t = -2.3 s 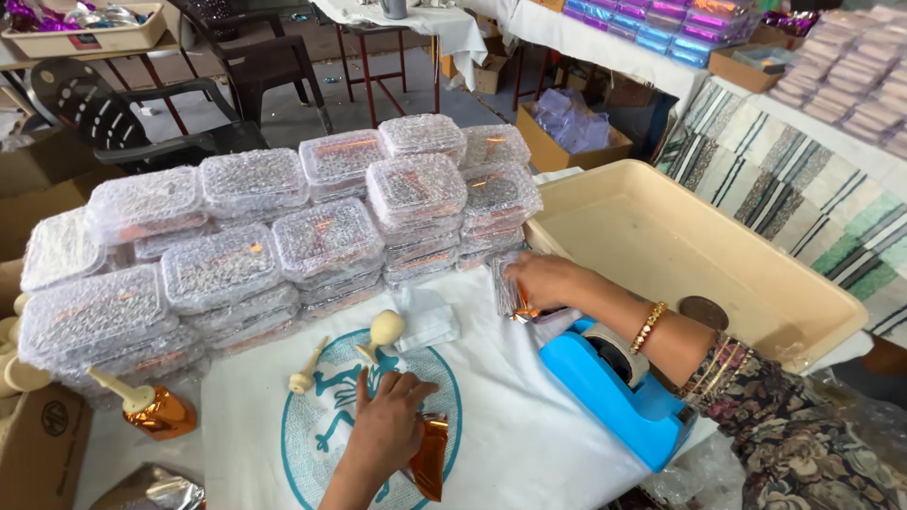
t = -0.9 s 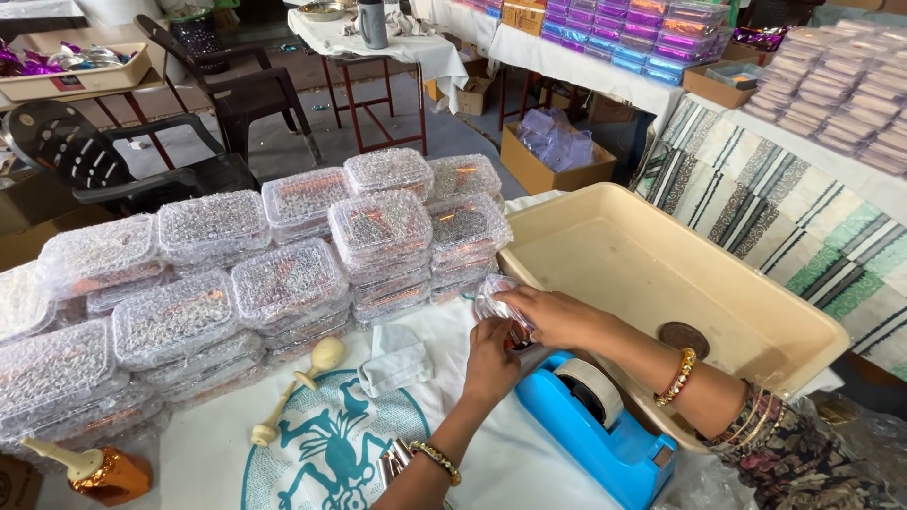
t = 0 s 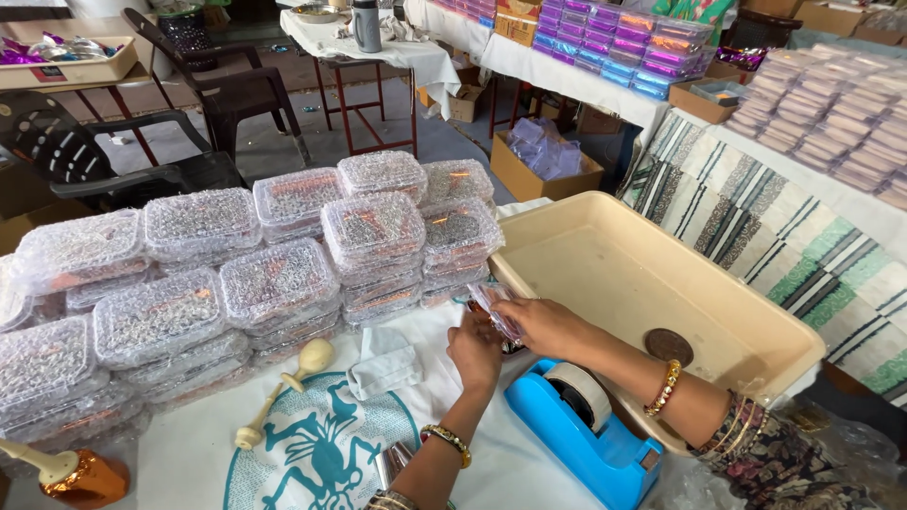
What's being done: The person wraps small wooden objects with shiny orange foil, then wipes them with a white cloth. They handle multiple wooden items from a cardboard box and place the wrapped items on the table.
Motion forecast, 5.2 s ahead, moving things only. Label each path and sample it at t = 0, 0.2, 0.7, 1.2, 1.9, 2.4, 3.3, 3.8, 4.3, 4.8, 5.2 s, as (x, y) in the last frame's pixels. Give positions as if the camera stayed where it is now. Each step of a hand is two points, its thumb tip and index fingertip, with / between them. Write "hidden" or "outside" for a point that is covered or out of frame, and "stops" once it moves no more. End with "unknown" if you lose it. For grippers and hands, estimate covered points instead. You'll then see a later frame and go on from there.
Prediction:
orange and silver foil sheet: (393, 462) (393, 462) (393, 462) (393, 462) (393, 462) outside (243, 459) (239, 465) (244, 463) (248, 441) (271, 429)
small wooden goblet: (313, 358) (313, 358) (313, 358) (313, 358) (313, 358) (313, 358) (309, 369) (302, 376) (306, 373) (321, 374) (314, 373)
plastic bag of foil sheets: (495, 315) (495, 314) (497, 319) (496, 323) (480, 336) (489, 330) stops
left hand: (493, 335)/(482, 313) (500, 345)/(497, 326) (475, 346)/(475, 327) (466, 354)/(465, 329) (335, 434)/(342, 411) (329, 507)/(324, 448) (263, 396)/(257, 373) (249, 407)/(261, 400) (264, 403)/(278, 384) (279, 405)/(285, 382) (301, 427)/(255, 367)
right hand: (527, 333)/(495, 306) (524, 341)/(501, 321) (532, 357)/(501, 341) (524, 351)/(498, 328) (493, 355)/(461, 328) (348, 480)/(317, 453) (305, 391)/(298, 357) (298, 400)/(287, 365) (332, 369)/(295, 365) (295, 398)/(289, 382) (321, 392)/(301, 377)

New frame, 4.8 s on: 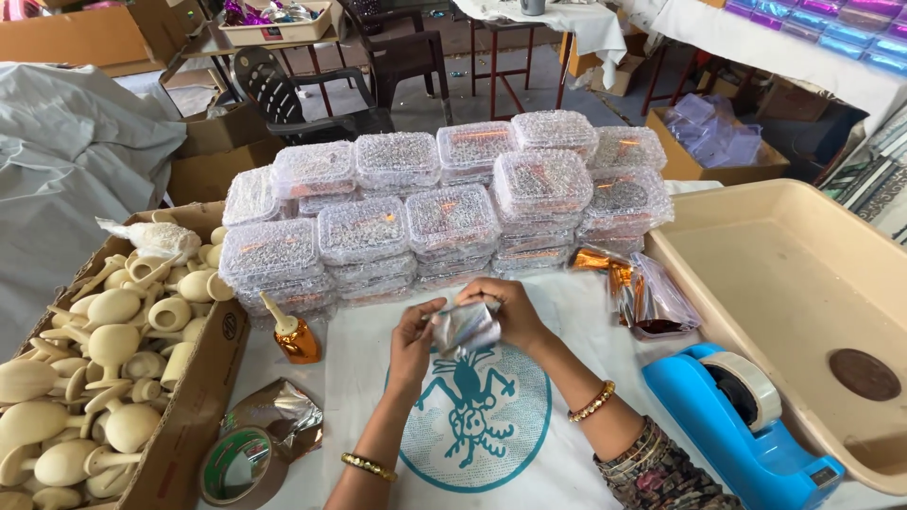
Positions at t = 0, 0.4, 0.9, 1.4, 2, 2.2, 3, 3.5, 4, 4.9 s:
orange and silver foil sheet: (465, 327) (478, 324) (478, 318) (471, 324) (470, 320) (474, 318) (453, 304) (445, 314) (458, 314) (477, 305)
small wooden goblet: (486, 303) (477, 302) (466, 300) (466, 300) (464, 298) (465, 300) (439, 297) (448, 302) (461, 303) (483, 295)
left hand: (442, 324)/(447, 306) (472, 341)/(438, 283) (430, 334)/(433, 300) (465, 344)/(469, 326) (475, 328)/(451, 283) (486, 322)/(459, 282) (453, 312)/(422, 290) (463, 324)/(428, 288) (464, 327)/(448, 299) (478, 333)/(455, 288)
right hand: (464, 318)/(461, 302) (481, 320)/(465, 303) (481, 320)/(489, 308) (481, 327)/(488, 311) (484, 321)/(486, 309) (487, 319)/(484, 309) (454, 335)/(453, 334) (468, 318)/(463, 298) (461, 327)/(456, 286) (472, 318)/(466, 274)

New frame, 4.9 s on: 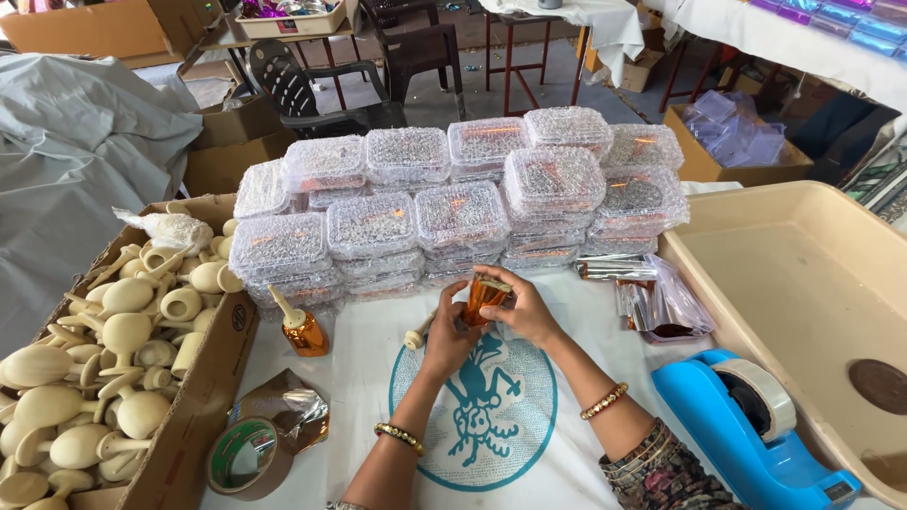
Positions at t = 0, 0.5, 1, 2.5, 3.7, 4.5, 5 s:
orange and silver foil sheet: (485, 300) (474, 307) (478, 322) (505, 346) (485, 328) (471, 335) (472, 327)
small wooden goblet: (490, 290) (478, 298) (479, 311) hidden (480, 305) stops
left hand: (485, 328)/(462, 283) (478, 316)/(470, 276) (481, 342)/(466, 284) (466, 307)/(466, 273) (444, 323)/(447, 323) (443, 320)/(444, 318) (438, 321)/(442, 315)
right hand: (478, 314)/(474, 269) (473, 321)/(466, 275) (479, 342)/(472, 269) (498, 310)/(477, 293) (507, 318)/(509, 307) (505, 331)/(507, 315) (500, 329)/(504, 317)

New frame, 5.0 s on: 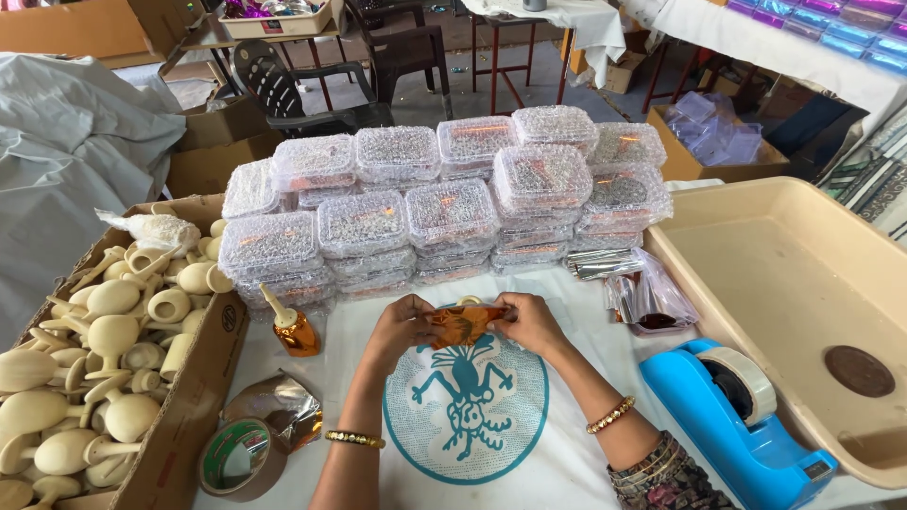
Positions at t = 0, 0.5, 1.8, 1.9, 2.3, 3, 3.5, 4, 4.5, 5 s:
left hand: (428, 320)/(432, 314) (452, 314)/(445, 292) (450, 306)/(434, 306) (450, 306)/(435, 303) (475, 322)/(454, 294) (470, 314)/(443, 286) (457, 336)/(440, 278) (459, 334)/(444, 276) (458, 340)/(457, 285) (469, 338)/(459, 291)
right hand: (489, 326)/(493, 315) (497, 318)/(485, 306) (490, 316)/(483, 310) (487, 314)/(484, 312) (494, 307)/(488, 311) (488, 324)/(492, 317) (490, 312)/(490, 306) (493, 310)/(482, 300) (488, 306)/(481, 281) (471, 338)/(469, 270)

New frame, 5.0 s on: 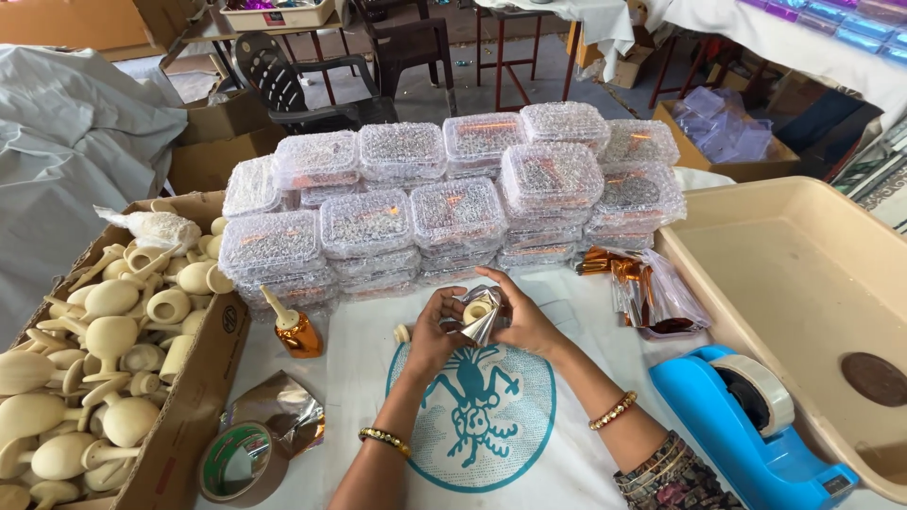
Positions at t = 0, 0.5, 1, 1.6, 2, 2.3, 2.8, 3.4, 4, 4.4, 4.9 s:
orange and silver foil sheet: (479, 319) (481, 322) (483, 320) (478, 326) (476, 336) (476, 336) (474, 336) (473, 337) (475, 336) (476, 336) (474, 345)
left hand: (475, 339)/(465, 291) (473, 337)/(466, 286) (483, 338)/(485, 304) (473, 334)/(479, 317) (471, 337)/(488, 307) (470, 340)/(488, 309) (469, 338)/(485, 305) (470, 334)/(485, 302) (467, 336)/(483, 303) (469, 332)/(470, 308) (469, 333)/(472, 310)
right hand: (477, 340)/(475, 270) (481, 340)/(473, 283) (491, 318)/(477, 295) (497, 316)/(489, 287) (489, 326)/(482, 322) (492, 331)/(487, 327) (478, 323)/(484, 320) (473, 323)/(482, 317) (494, 322)/(483, 306) (482, 325)/(475, 310) (461, 309)/(465, 310)

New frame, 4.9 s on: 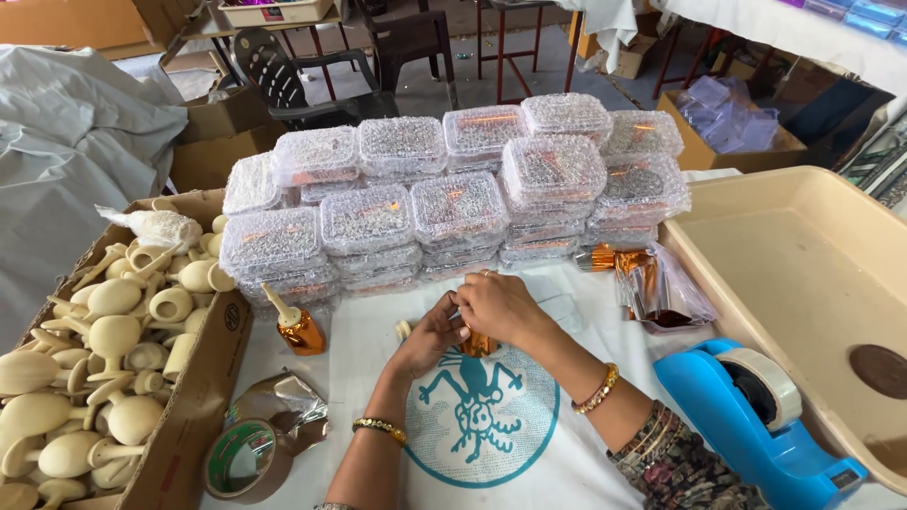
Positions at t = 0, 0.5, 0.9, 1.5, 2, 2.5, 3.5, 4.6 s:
orange and silver foil sheet: (478, 340) (481, 324) (479, 319) (480, 318) (479, 316) (484, 313) stops
left hand: (472, 328)/(475, 305) (470, 323)/(466, 299) (462, 310)/(467, 302) (471, 318)/(469, 297) (477, 320)/(472, 298) (482, 332)/(474, 298) (473, 318)/(471, 291) (468, 330)/(461, 284)
right hand: (464, 305)/(468, 305) (488, 337)/(474, 298) (478, 333)/(479, 295) (488, 331)/(476, 292) (494, 319)/(475, 290) (497, 314)/(480, 290) (480, 321)/(477, 290) (495, 316)/(480, 289)

